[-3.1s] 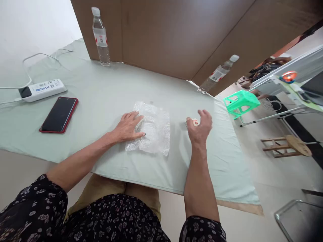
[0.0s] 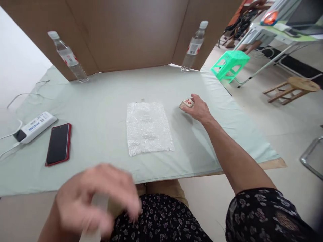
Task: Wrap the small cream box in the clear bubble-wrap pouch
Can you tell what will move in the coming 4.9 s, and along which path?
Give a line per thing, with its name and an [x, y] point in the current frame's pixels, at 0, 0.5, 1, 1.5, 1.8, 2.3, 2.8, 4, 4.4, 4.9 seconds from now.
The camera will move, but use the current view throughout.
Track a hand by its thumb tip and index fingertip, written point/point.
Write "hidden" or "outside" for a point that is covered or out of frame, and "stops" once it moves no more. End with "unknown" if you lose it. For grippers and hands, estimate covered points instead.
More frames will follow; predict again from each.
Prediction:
small cream box: [187, 104] [151, 121] [149, 124] [149, 124] [149, 124] [149, 128] [148, 132] hidden hidden hidden
clear bubble-wrap pouch: [148, 127] [148, 127] [148, 126] [147, 119] [146, 118] [148, 121] [147, 120] [146, 121] [149, 119] [153, 121]
right hand: [182, 107]/[189, 96] [152, 125]/[145, 115] [149, 129]/[143, 117] [162, 122]/[154, 113] [155, 120]/[157, 122] [153, 123]/[156, 124] [152, 128]/[151, 129] [146, 135]/[144, 133] [147, 137]/[146, 132] [160, 126]/[159, 126]

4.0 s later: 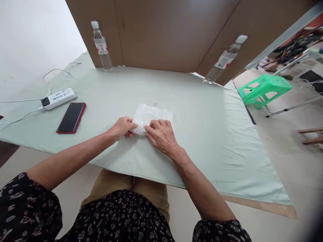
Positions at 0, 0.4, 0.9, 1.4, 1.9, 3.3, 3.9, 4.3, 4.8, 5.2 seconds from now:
clear bubble-wrap pouch: [152, 120] [156, 119] [159, 122] [160, 124] [159, 123] [155, 122] [155, 123] [156, 122] [157, 121] [158, 128]
left hand: [138, 126]/[136, 125] [146, 124]/[145, 123] [151, 128]/[154, 126] [151, 131]/[155, 128] [152, 131]/[154, 130] [152, 129]/[148, 129] [151, 129]/[156, 127] [152, 130]/[156, 127] [152, 130]/[155, 126] [151, 129]/[150, 125]
right hand: [148, 132]/[146, 130] [148, 134]/[148, 130] [163, 127]/[162, 127] [164, 131]/[172, 125] [161, 127]/[170, 115] [160, 128]/[162, 115] [162, 126]/[160, 115] [155, 119]/[159, 116] [153, 117]/[154, 119] [154, 122]/[151, 123]

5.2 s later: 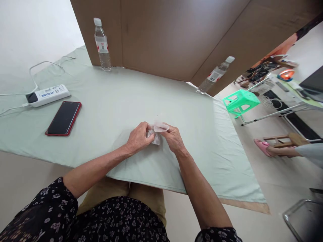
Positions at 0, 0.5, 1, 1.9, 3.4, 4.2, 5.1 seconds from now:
left hand: [152, 134]/[151, 130] [152, 136]/[152, 134] [155, 132]/[152, 133] [156, 137]/[157, 128] [155, 137]/[156, 134] [155, 136]/[155, 127] [156, 141]/[156, 123]
right hand: [156, 128]/[153, 128] [156, 142]/[152, 133] [154, 137]/[154, 134] [157, 140]/[158, 131] [165, 128]/[166, 123] [154, 145]/[156, 132] [159, 135]/[156, 133]

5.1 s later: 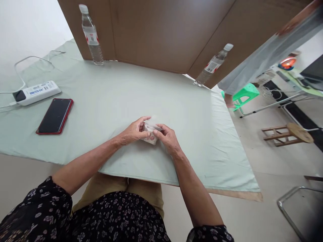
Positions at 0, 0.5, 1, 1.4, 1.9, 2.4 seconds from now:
left hand: [151, 136]/[151, 118] [150, 134]/[152, 122] [149, 133]/[152, 129] [150, 132]/[151, 130] [147, 126]/[149, 128] [146, 128]/[148, 123]
right hand: [153, 130]/[152, 127] [154, 123]/[154, 126] [153, 125]/[153, 128] [155, 124]/[154, 125] [151, 131]/[148, 130] [148, 133]/[145, 131]

